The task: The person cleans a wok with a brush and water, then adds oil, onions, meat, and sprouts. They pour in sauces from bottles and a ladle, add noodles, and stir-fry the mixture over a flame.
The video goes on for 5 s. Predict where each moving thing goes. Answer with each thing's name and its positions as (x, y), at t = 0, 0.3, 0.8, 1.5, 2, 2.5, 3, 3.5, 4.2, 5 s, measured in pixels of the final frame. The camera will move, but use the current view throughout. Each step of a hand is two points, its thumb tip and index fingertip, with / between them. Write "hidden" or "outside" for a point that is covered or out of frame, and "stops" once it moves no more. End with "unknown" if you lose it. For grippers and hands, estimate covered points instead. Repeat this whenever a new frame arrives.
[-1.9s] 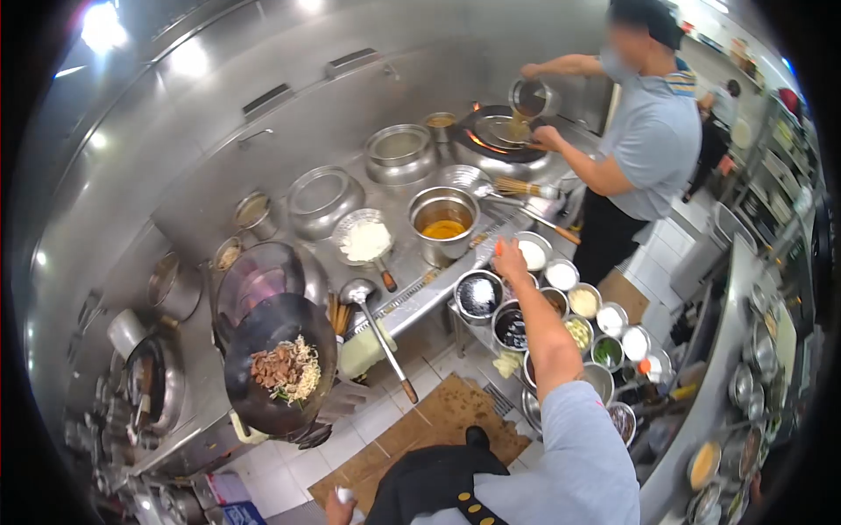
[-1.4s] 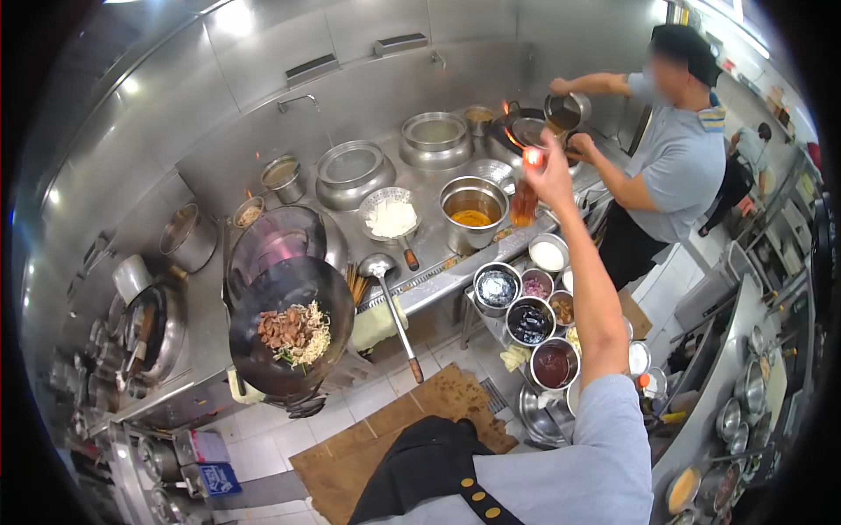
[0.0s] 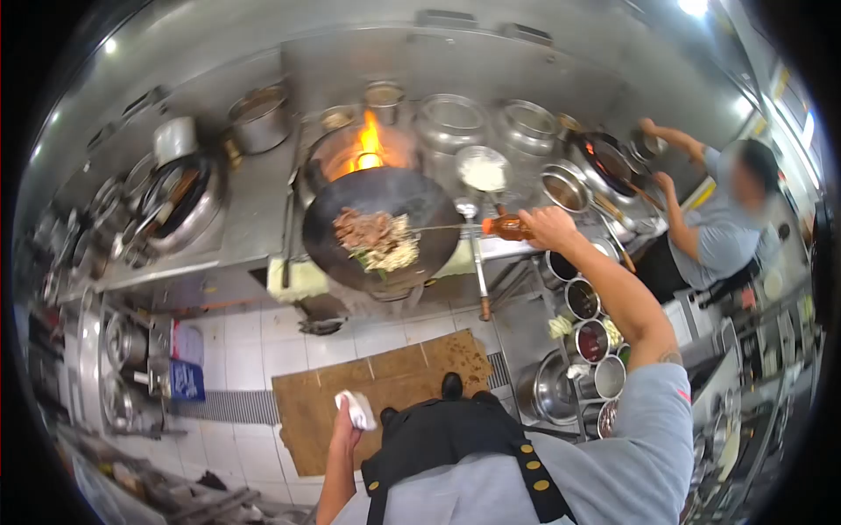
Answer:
black wok: (381, 228) (381, 228) (388, 208) (364, 157) (364, 160) (362, 168) (359, 159) stops
long steel ladle with wooden grip: (476, 259) (476, 259) (476, 259) (475, 251) (442, 174) (403, 169) (390, 156) (257, 99) (257, 103) (397, 164)
white cloth: (356, 409) (382, 315) (390, 277) (357, 202) (363, 203) (351, 224) (357, 200) (197, 318) (224, 389) (327, 217)
amber liquid bottle with orange cap: (516, 227) (596, 211) (600, 239) (593, 245) stops
left hand: (344, 396)/(356, 393) (361, 296)/(384, 294) (381, 258)/(389, 255) (354, 191)/(352, 191) (358, 191)/(355, 191) (348, 214)/(347, 208) (351, 184)/(356, 191) (194, 305)/(201, 304) (230, 379)/(230, 380) (310, 201)/(329, 203)
right hand: (528, 239)/(528, 216) (593, 215)/(610, 199) (600, 225)/(612, 231) (493, 286)/(496, 284) (458, 232)/(461, 228) (439, 194)/(435, 176) (385, 199)/(394, 181) (249, 106)/(252, 107) (243, 106)/(245, 109) (401, 183)/(407, 169)

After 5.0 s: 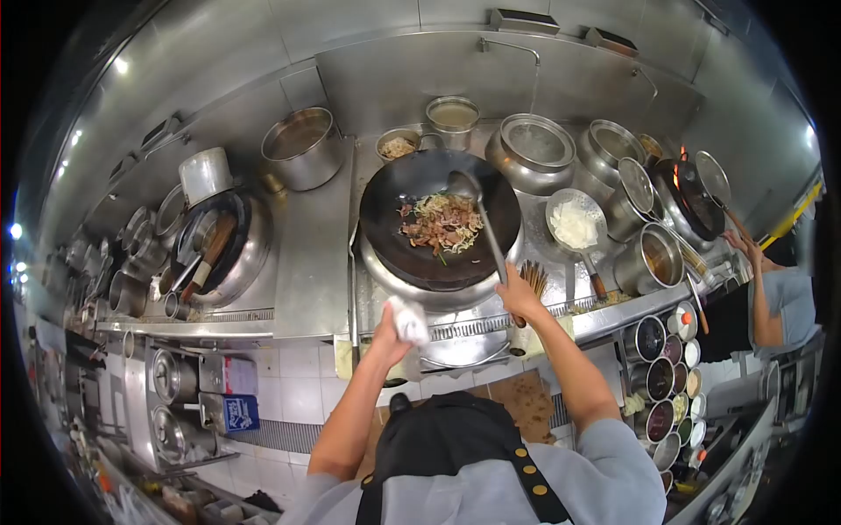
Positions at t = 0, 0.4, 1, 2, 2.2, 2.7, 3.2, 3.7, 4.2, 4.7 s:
long steel ladle with wooden grip: (489, 236) (466, 235) (486, 282) (645, 306) (654, 344) (664, 319) (568, 224) (506, 225) (502, 234) (656, 277)
white cloth: (409, 320) (441, 288) (421, 302) (546, 308) (584, 289) (609, 267) (465, 276) (442, 270) (432, 293) (568, 257)
perforated steel strainer with wooden handle: (576, 222) (576, 222) (576, 222) (576, 222) (576, 222) (594, 231) (467, 174) (448, 194) (446, 196) (568, 206)
flat white noodles: (573, 224) (573, 224) (573, 224) (573, 224) (573, 224) (588, 234) (454, 174) (457, 227) stops
left hand: (385, 300)/(409, 299) (438, 267)/(440, 268) (421, 295)/(419, 289) (552, 293)/(558, 295) (585, 270)/(591, 277) (613, 260)/(613, 263) (474, 284)/(462, 258) (440, 283)/(430, 262) (428, 295)/(422, 281) (575, 251)/(575, 252)
right hand: (500, 278)/(507, 256) (494, 273)/(492, 243) (527, 345)/(525, 311) (617, 363)/(620, 363) (625, 395)/(629, 394) (638, 373)/(642, 367) (571, 260)/(569, 255) (506, 255)/(510, 254) (508, 272)/(510, 262) (634, 332)/(637, 323)

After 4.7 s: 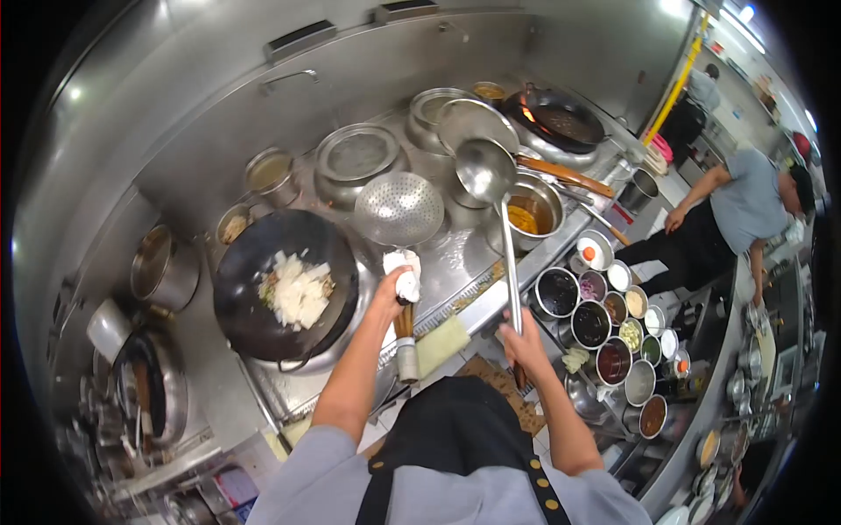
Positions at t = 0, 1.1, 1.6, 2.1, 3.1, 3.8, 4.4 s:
long steel ladle with wooden grip: (507, 252) (589, 344) (599, 344) (381, 332) (600, 379) (606, 387) (537, 344)
white cloth: (403, 274) (436, 362) (430, 376) (365, 405) (413, 427) (453, 448) (415, 445)
perforated steel strainer with wooden handle: (398, 210) (417, 208) stops
left hand: (408, 265)/(410, 264) (423, 334)/(446, 336) (419, 351)/(442, 354) (339, 379)/(376, 379) (404, 410)/(422, 407) (445, 434)/(459, 427) (402, 428)/(427, 424)
right hand: (503, 326)/(506, 313) (574, 379)/(577, 370) (577, 383)/(584, 368) (410, 383)/(402, 361) (574, 406)/(583, 396) (592, 415)/(596, 403) (528, 417)/(539, 384)

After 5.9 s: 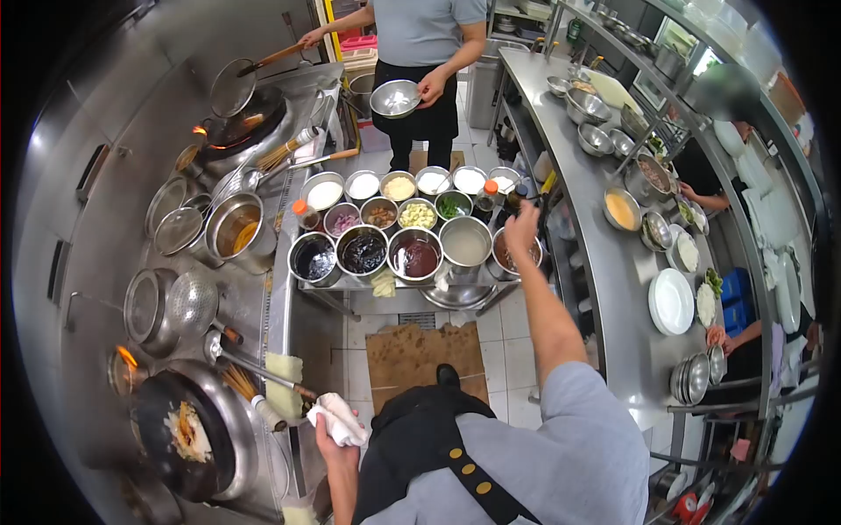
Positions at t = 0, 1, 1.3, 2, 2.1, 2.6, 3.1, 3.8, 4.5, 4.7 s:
white cloth: (339, 419) (306, 429) (262, 470) (286, 489) (290, 472) (354, 398) (377, 365) (370, 354) (249, 447) (232, 460)
dark sauce bottle with blue cap: (511, 206) (296, 383) (205, 440) (185, 418) (189, 408) (462, 207) (514, 207) hidden hidden hidden
dark sauce bottle with orange cap: (485, 201) (485, 201) (485, 201) (485, 201) (485, 201) (485, 201) (485, 201) (475, 180) (211, 427) (194, 444)
left hand: (313, 412)/(330, 399) (269, 417)/(288, 400) (227, 466)/(235, 450) (264, 488)/(274, 473) (266, 471)/(281, 456) (325, 385)/(351, 375) (350, 350)/(371, 343) (347, 339)/(367, 332) (223, 441)/(230, 428) (210, 455)/(214, 443)
right hand: (511, 213)/(520, 200) (254, 420)/(211, 371) (194, 475)/(180, 449) (188, 433)/(167, 412) (189, 426)/(168, 393) (450, 209)/(460, 172) (506, 196)/(525, 185) (474, 181)/(471, 170) (209, 458)/(181, 424) (198, 467)/(178, 441)

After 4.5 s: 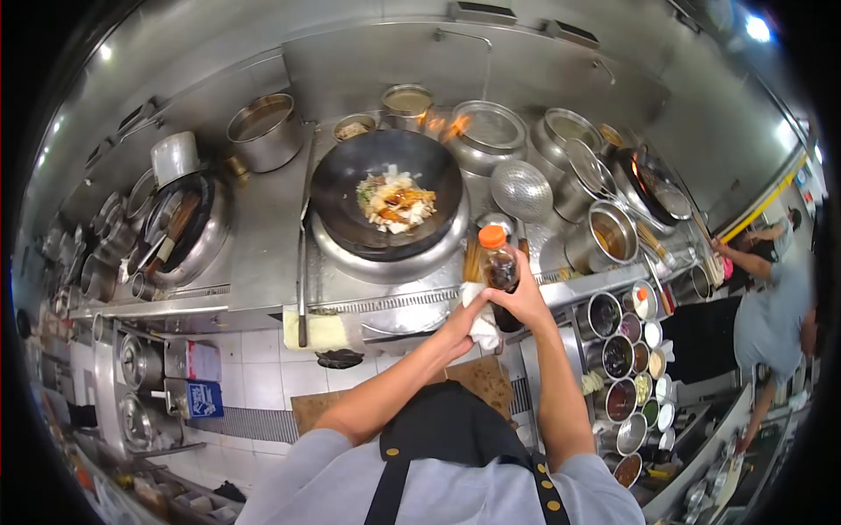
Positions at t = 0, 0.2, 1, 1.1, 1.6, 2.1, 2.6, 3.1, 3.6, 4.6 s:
long steel ladle with wooden grip: (497, 220) (497, 220) (497, 220) (497, 220) (497, 220) (497, 220) (497, 220) (497, 220) (509, 263) (633, 255)
white cloth: (482, 319) (445, 290) (298, 357) (313, 347) (463, 350) (523, 386) (460, 381) (422, 367) (382, 323) (403, 315)
dark sauce bottle with orange cap: (501, 276) (451, 240) (429, 181) (442, 182) (633, 308) (679, 434) (661, 440) stops
left hand: (484, 289)/(494, 293) (444, 262)/(456, 266) (283, 343)/(300, 336) (298, 333)/(316, 327) (455, 322)/(480, 329) (525, 364)/(534, 371) (456, 358)/(467, 360) (429, 350)/(430, 354) (377, 301)/(394, 307) (400, 295)/(413, 299)
right hand: (490, 288)/(507, 243) (437, 254)/(448, 218) (443, 190)/(441, 168) (450, 194)/(451, 171) (636, 313)/(637, 297) (681, 422)/(690, 432) (619, 382)/(627, 380) (431, 366)/(433, 314) (500, 313)/(503, 317) (623, 273)/(625, 277)

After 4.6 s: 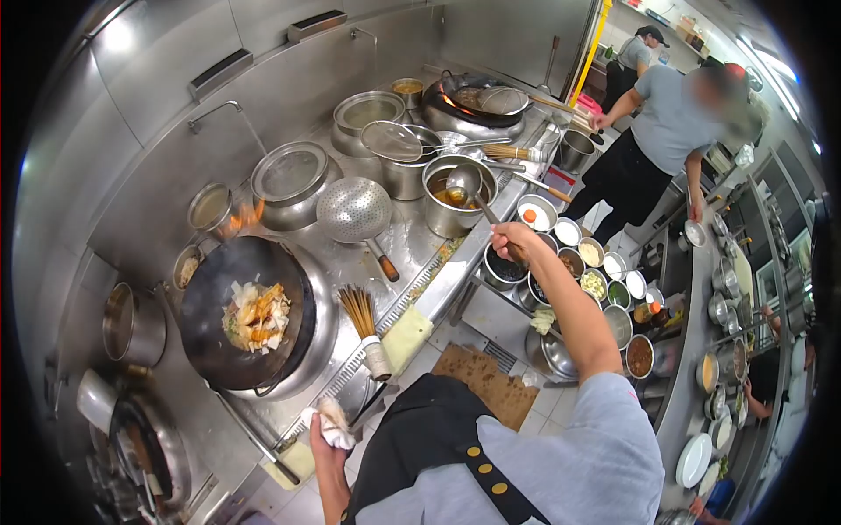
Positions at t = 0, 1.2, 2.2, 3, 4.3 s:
black wok: (248, 314) (248, 316) (243, 335) (237, 325) (250, 351)
long steel ladle with wooden grip: (485, 210) (323, 316) (282, 349) (313, 288) (287, 344)
white cloth: (330, 423) (274, 381) (262, 398) (260, 397) (286, 439)
left hand: (314, 411)/(326, 402) (266, 373)/(267, 372) (249, 389)/(251, 388) (244, 383)/(254, 385) (274, 419)/(269, 411)
right hand: (490, 228)/(495, 231) (380, 318)/(352, 299) (328, 362)/(303, 343) (359, 287)/(332, 278) (332, 386)/(309, 358)

